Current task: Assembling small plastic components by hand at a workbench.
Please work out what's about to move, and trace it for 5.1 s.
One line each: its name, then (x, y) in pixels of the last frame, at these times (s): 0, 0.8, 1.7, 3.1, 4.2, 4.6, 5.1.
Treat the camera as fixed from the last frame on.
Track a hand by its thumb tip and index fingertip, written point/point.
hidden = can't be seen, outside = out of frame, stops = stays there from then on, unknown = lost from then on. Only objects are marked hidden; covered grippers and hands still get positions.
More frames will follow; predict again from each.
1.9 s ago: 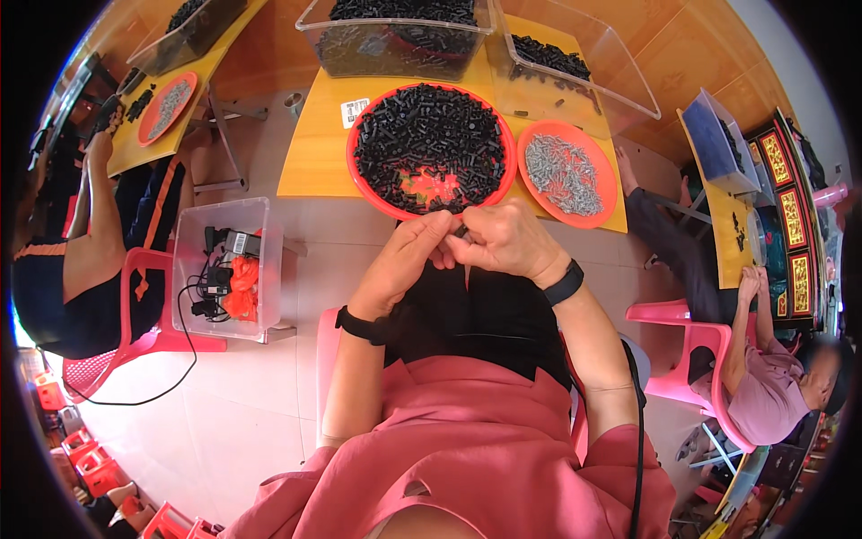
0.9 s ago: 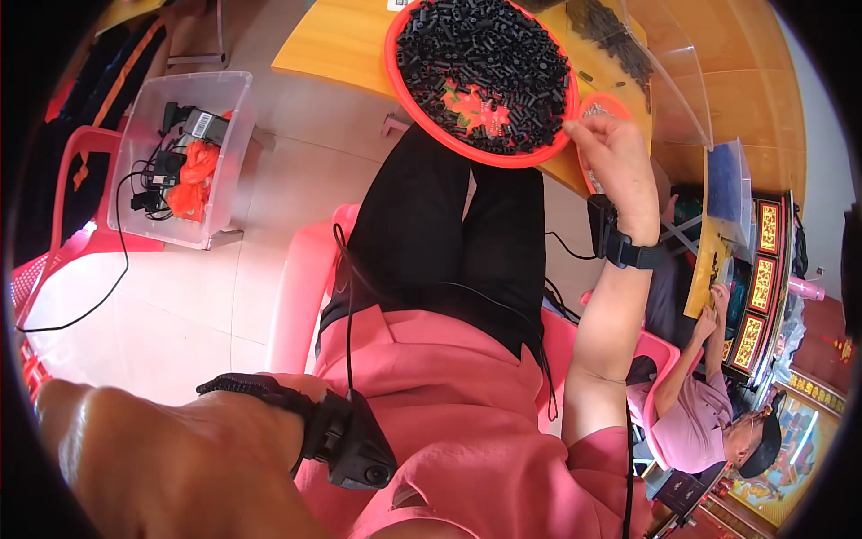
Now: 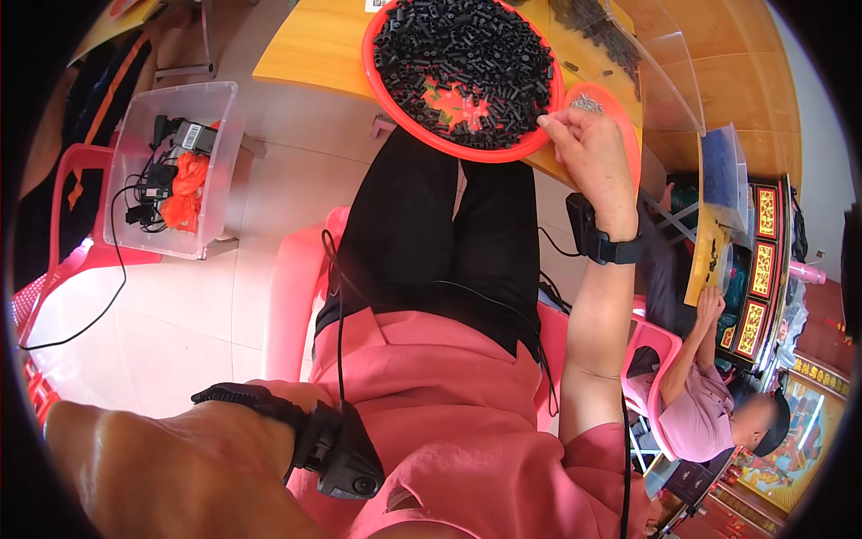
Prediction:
right hand: (543, 122)/(550, 131) (543, 125)/(547, 132) (519, 128)/(521, 117) (483, 48)/(483, 17) (492, 96)/(481, 86) (495, 103)/(487, 91) (470, 86)/(473, 80)

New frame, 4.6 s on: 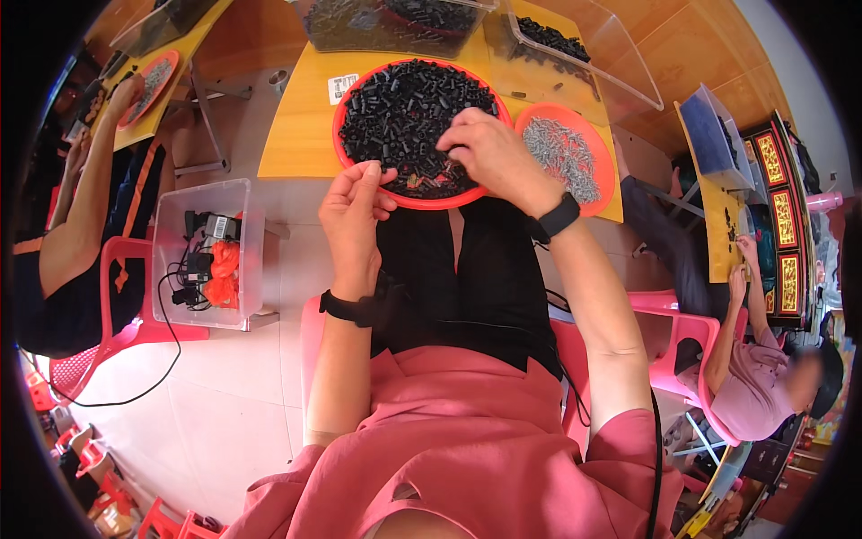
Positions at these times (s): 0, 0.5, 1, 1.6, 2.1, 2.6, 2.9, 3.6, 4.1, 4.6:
small black plastic component: hidden hidden (404, 171) (391, 168) (399, 170) (411, 174) (419, 167) (427, 177) (414, 174) (416, 176)
left hand: (372, 165)/(377, 163) (383, 170)/(377, 162) (394, 168)/(395, 157) (373, 162)/(384, 153) (380, 163)/(391, 154) (402, 171)/(409, 166) (411, 173)/(414, 163) (415, 174)/(418, 174) (405, 171)/(411, 173) (404, 170)/(409, 175)
right hand: (456, 153)/(447, 145) (429, 146)/(431, 140) (418, 170)/(425, 163) (464, 149)/(469, 148) (463, 165)/(465, 160) (455, 162)/(456, 156) (444, 156)/(444, 145) (439, 170)/(436, 169) (442, 161)/(443, 154) (437, 171)/(435, 164)

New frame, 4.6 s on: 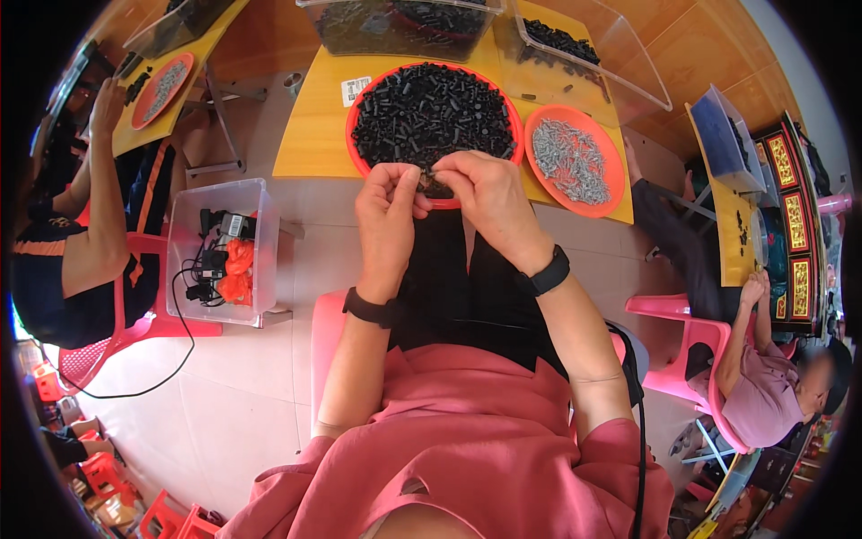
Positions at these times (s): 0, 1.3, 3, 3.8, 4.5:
small black plastic component: (426, 177) (373, 168) (442, 182) (450, 190) (464, 207)
left hand: (414, 170)/(419, 175) (358, 164)/(367, 155) (423, 172)/(433, 161) (432, 181)/(438, 160) (453, 199)/(460, 184)
right hand: (446, 171)/(444, 165) (454, 151)/(456, 145) (449, 194)/(463, 187) (456, 208)/(473, 203) (468, 221)/(478, 213)

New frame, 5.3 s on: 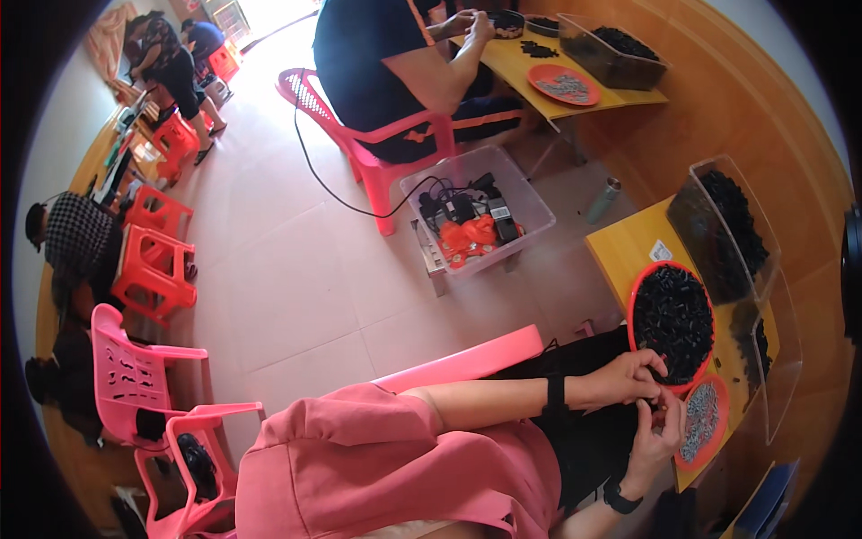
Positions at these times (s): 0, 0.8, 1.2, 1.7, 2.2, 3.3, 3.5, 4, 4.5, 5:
left hand: (656, 389)/(662, 376) (633, 411)/(620, 423) (631, 407)/(618, 419) (641, 394)/(625, 415) (641, 367)/(636, 386) (638, 370)/(637, 381) (638, 368)/(636, 379) (638, 364)/(639, 369) (639, 339)/(643, 338) (636, 334)/(641, 336)
right hand: (646, 401)/(665, 392) (620, 419)/(639, 420) (617, 414)/(634, 422) (624, 409)/(635, 423) (708, 373)/(710, 369) (683, 368)/(685, 364) (671, 355)/(673, 351) (669, 358)/(675, 356) (658, 359)/(659, 358) (661, 354)/(663, 358)

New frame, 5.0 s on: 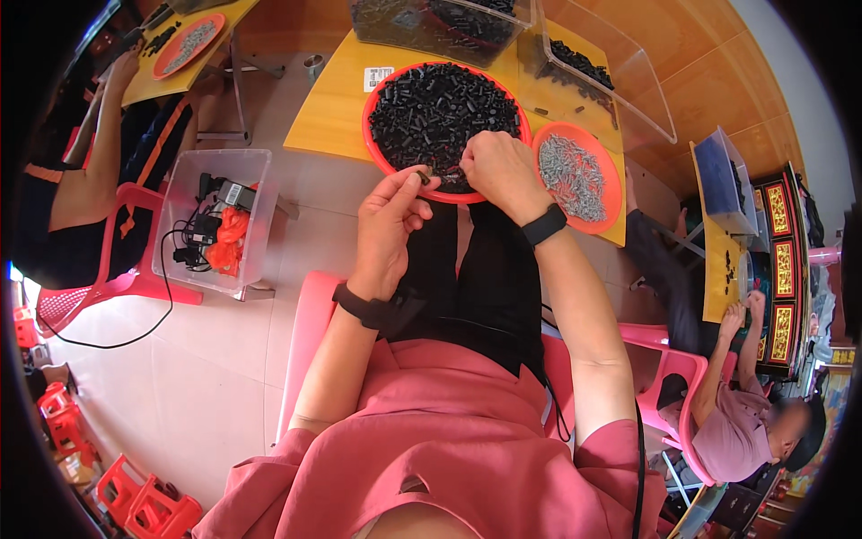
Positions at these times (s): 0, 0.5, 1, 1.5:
right hand: (469, 160)/(475, 160) (473, 159)/(475, 154) (464, 159)/(466, 153) (443, 188)/(442, 176)

